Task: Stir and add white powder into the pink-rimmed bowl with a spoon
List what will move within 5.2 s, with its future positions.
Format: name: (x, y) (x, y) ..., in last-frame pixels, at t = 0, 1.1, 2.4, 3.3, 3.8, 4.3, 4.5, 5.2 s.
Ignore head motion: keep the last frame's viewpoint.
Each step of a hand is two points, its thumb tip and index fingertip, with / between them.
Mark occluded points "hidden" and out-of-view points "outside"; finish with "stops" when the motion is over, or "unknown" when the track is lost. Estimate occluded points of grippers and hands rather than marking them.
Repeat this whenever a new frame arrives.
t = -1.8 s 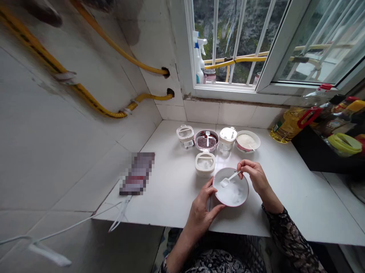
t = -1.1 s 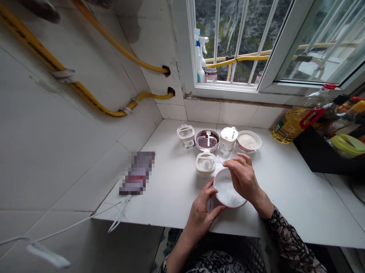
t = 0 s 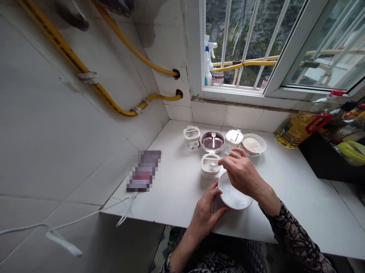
small white plastic spoon: (216, 165) (245, 179) (243, 183) (241, 180) (239, 175) (220, 166) (223, 163) (236, 180)
right hand: (229, 164)/(218, 169) (250, 169)/(248, 176) (247, 176)/(245, 183) (250, 172)/(247, 175) (248, 169)/(246, 170) (231, 167)/(224, 170) (235, 165)/(231, 164) (242, 173)/(239, 178)

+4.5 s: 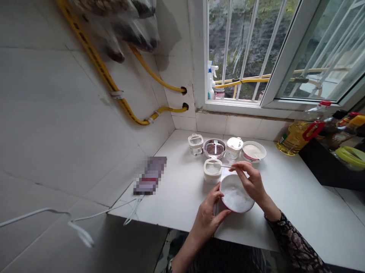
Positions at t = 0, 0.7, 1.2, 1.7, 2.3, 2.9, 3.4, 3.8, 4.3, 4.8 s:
small white plastic spoon: (224, 166) (237, 183) (237, 177) (222, 169) (233, 186) (237, 182) (236, 184) (236, 185) (230, 167) (231, 172)
right hand: (235, 167)/(231, 167) (242, 176)/(240, 181) (245, 171)/(243, 173) (232, 171)/(226, 174) (239, 179)/(236, 185) (245, 174)/(242, 177) (241, 179)/(238, 184) (242, 177)/(239, 181) (240, 166)/(237, 167) (243, 170)/(238, 172)

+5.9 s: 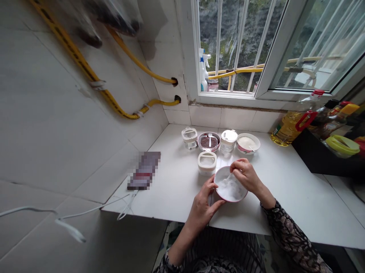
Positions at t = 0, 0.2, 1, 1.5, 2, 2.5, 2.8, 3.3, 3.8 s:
small white plastic spoon: (229, 176) (229, 176) (225, 159) (227, 161) (227, 176) (232, 172) (231, 172) (233, 172) (231, 165)
right hand: (234, 170)/(232, 176) (235, 171)/(232, 176) (235, 157)/(232, 157) (239, 160)/(235, 162) (233, 173)/(230, 178) (240, 164)/(238, 167) (239, 165)/(237, 167) (240, 164)/(238, 167) (239, 161)/(237, 162)

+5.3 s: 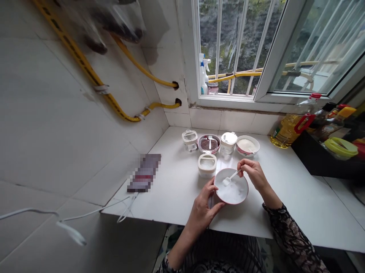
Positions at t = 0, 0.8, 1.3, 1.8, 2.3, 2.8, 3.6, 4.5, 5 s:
small white plastic spoon: (233, 176) (220, 161) (232, 172) (234, 179) (233, 172) (220, 162) (232, 177) (235, 178) (234, 172)
right hand: (241, 168)/(239, 171) (231, 164)/(227, 164) (242, 166)/(237, 170) (241, 170)/(238, 174) (242, 165)/(239, 167) (230, 165)/(223, 167) (240, 171)/(237, 175) (242, 169)/(240, 173) (242, 165)/(240, 168)

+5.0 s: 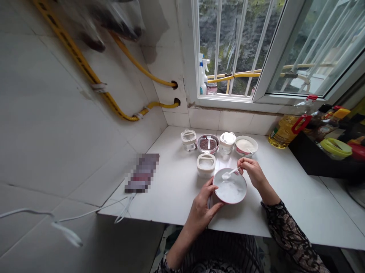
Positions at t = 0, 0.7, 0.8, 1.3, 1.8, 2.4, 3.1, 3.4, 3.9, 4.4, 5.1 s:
small white plastic spoon: (232, 172) (224, 163) (230, 166) (230, 184) (235, 177) (216, 165) (226, 183) (230, 178) (232, 175) (229, 171) (229, 170)
right hand: (240, 165)/(238, 167) (236, 161)/(233, 162) (240, 161)/(237, 164) (235, 176)/(233, 182) (240, 168)/(239, 171) (225, 166)/(219, 169) (230, 176)/(229, 183) (238, 171)/(236, 175) (240, 168)/(238, 171) (239, 164)/(238, 166) (238, 163)/(237, 164)

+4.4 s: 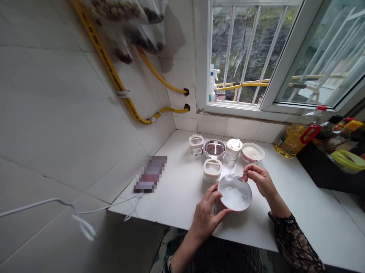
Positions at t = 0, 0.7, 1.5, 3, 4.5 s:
small white plastic spoon: (236, 177) (236, 176) (234, 169) hidden (234, 189)
left hand: (228, 208)/(223, 197) (220, 208)/(228, 199) (216, 197)/(221, 191) (213, 195)/(216, 190) (217, 197)/(218, 190)
right hand: (246, 171)/(245, 173) (245, 170)/(244, 171) (243, 166)/(240, 167) (235, 198)/(231, 208) (240, 183)/(237, 188)

